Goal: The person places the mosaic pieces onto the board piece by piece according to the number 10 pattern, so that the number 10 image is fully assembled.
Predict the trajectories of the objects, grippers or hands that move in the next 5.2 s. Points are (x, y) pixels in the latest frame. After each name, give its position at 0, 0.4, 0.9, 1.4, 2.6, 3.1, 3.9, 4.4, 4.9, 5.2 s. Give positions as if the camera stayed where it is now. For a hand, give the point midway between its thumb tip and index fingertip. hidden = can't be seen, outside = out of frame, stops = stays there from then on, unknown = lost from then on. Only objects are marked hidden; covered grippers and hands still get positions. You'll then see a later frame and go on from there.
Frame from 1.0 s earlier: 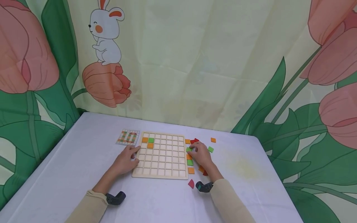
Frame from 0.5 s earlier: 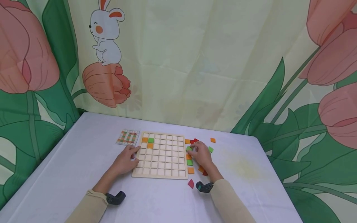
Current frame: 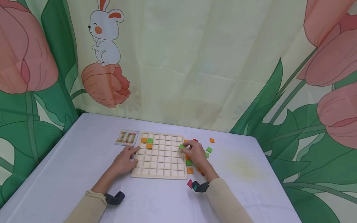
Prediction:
green square tile: (182, 147) (175, 149) (167, 152) (160, 153) (151, 152) stops
right hand: (183, 148) (176, 151) (167, 152) (160, 154) (151, 153) (149, 153) (154, 151) (163, 151) (170, 152) (173, 151)

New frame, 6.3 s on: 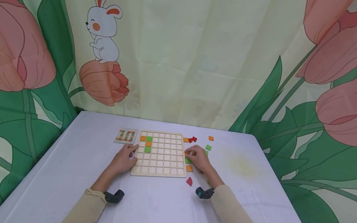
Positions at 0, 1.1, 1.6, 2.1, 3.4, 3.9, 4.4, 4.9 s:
orange square tile: (187, 155) (187, 154) (187, 153) (180, 153) (165, 154) (160, 155) (155, 156) (152, 157)
right hand: (186, 154) (189, 155) (188, 155) (180, 155) (165, 155) (159, 156) (155, 157) (151, 158)

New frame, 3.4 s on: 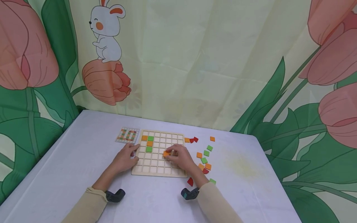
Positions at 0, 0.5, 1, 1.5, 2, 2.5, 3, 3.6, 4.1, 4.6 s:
orange square tile: (166, 154) (161, 155) (157, 156) (153, 157) (150, 156) stops
right hand: (166, 154) (161, 155) (157, 156) (153, 157) (151, 157) (149, 157) (149, 155) (157, 154) (170, 155) (180, 156)

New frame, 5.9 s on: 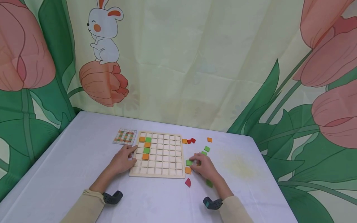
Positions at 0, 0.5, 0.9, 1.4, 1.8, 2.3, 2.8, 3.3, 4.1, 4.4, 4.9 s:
green square tile: (189, 163) (189, 162) (187, 161) (176, 160) (165, 160) (153, 162) (147, 163) stops
right hand: (191, 163) (191, 164) (188, 162) (177, 161) (167, 161) (155, 163) (149, 164) (146, 164) (154, 160) (159, 160) (168, 162)

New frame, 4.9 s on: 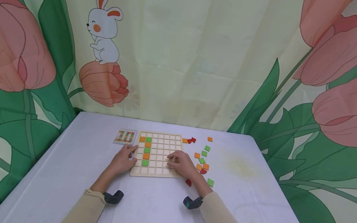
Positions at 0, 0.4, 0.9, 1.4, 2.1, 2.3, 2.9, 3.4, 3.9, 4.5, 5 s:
orange square tile: (188, 170) (188, 170) (188, 170) (188, 169) (184, 166) (179, 164) (158, 163) (145, 162) (140, 162) stops
right hand: (168, 162) (176, 163) (186, 167) (189, 171) (185, 168) (179, 166) (158, 164) (145, 163) (139, 163) (138, 162) (149, 159)

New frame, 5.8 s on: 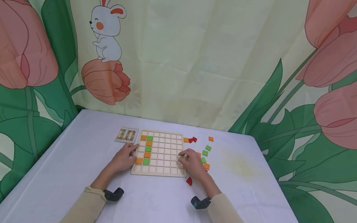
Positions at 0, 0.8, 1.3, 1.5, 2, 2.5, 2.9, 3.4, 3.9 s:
orange square tile: (200, 167) (200, 167) (200, 167) (200, 167) (199, 167) (192, 165) (181, 163) (169, 162) (162, 163)
right hand: (179, 158) (201, 160) (204, 162) (203, 162) (199, 168) (191, 166) (180, 164) (169, 164) (161, 164)

